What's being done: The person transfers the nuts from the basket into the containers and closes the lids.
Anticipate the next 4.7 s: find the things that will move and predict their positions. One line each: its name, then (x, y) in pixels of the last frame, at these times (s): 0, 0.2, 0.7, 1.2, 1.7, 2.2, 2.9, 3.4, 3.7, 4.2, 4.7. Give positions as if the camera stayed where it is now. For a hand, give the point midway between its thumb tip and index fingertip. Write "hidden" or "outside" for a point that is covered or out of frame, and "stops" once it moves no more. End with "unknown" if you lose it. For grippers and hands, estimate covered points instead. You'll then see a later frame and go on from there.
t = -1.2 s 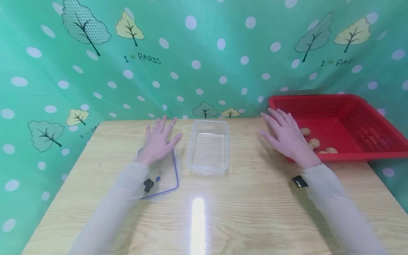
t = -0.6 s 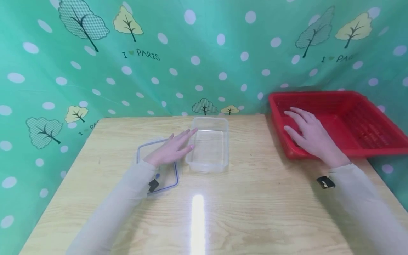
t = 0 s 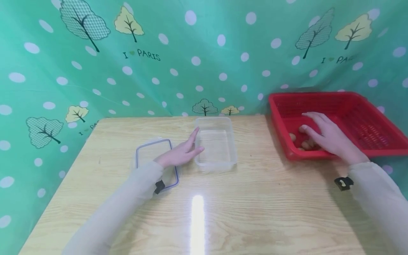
walnut: (292, 137) (292, 137) (292, 137) (292, 137) (291, 136) (290, 135) (291, 128) (291, 123) (285, 122) (266, 128) (253, 129)
right hand: (302, 123) (302, 124) (291, 135) (289, 139) (288, 142) (288, 139) (292, 131) (292, 124) (287, 123) (267, 129) (254, 130)

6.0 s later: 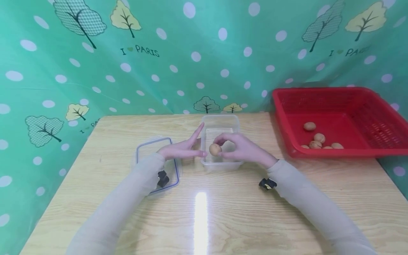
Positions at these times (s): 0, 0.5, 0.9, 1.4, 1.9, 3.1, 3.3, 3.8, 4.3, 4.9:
walnut: (215, 149) (214, 153) (212, 158) (212, 159) (215, 161) stops
right hand: (213, 150) (211, 154) (210, 159) (211, 160) (217, 149) (249, 136) (259, 133) (282, 125) (294, 125) (303, 126)

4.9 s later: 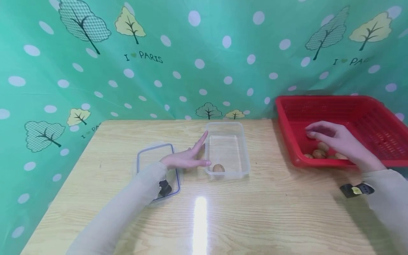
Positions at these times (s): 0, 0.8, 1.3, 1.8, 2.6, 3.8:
walnut: (311, 134) (311, 134) (311, 134) (304, 136) (303, 144) (308, 129)
right hand: (307, 134) (312, 135) (311, 133) (307, 141) (302, 146) (308, 131)

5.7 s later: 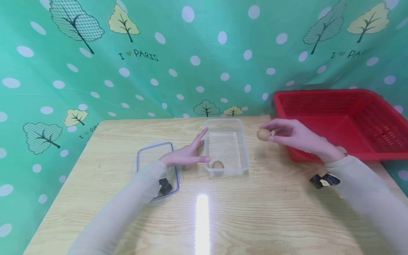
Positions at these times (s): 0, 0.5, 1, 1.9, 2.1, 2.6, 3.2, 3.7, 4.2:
walnut: (263, 135) (251, 141) (240, 149) (227, 161) (226, 162) (227, 164) (223, 167) stops
right hand: (264, 134) (252, 141) (240, 149) (225, 161) (225, 162) (225, 165) (221, 166) (221, 165) (221, 160)

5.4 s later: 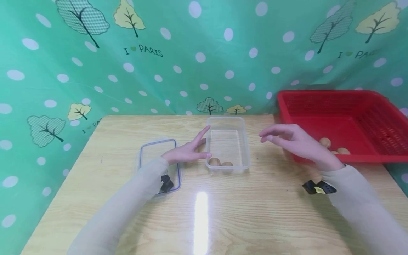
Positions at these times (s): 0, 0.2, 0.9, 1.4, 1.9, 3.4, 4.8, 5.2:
walnut: (343, 152) (343, 152) (343, 152) (343, 152) (343, 152) (343, 152) (334, 152) (328, 150)
right hand: (262, 138) (271, 137) (290, 136) (299, 135) (308, 137) (332, 140) (333, 155) (328, 151)

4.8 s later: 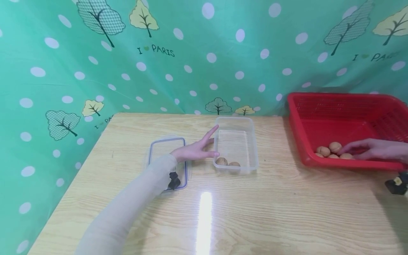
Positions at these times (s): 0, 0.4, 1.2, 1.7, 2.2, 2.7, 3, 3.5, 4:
walnut: (346, 157) (340, 155) (332, 144) (324, 139) (320, 138) (306, 140) (299, 143) (284, 148) (269, 153)
right hand: (345, 159) (339, 155) (331, 145) (325, 139) (320, 137) (307, 140) (300, 143) (282, 149) (268, 152)

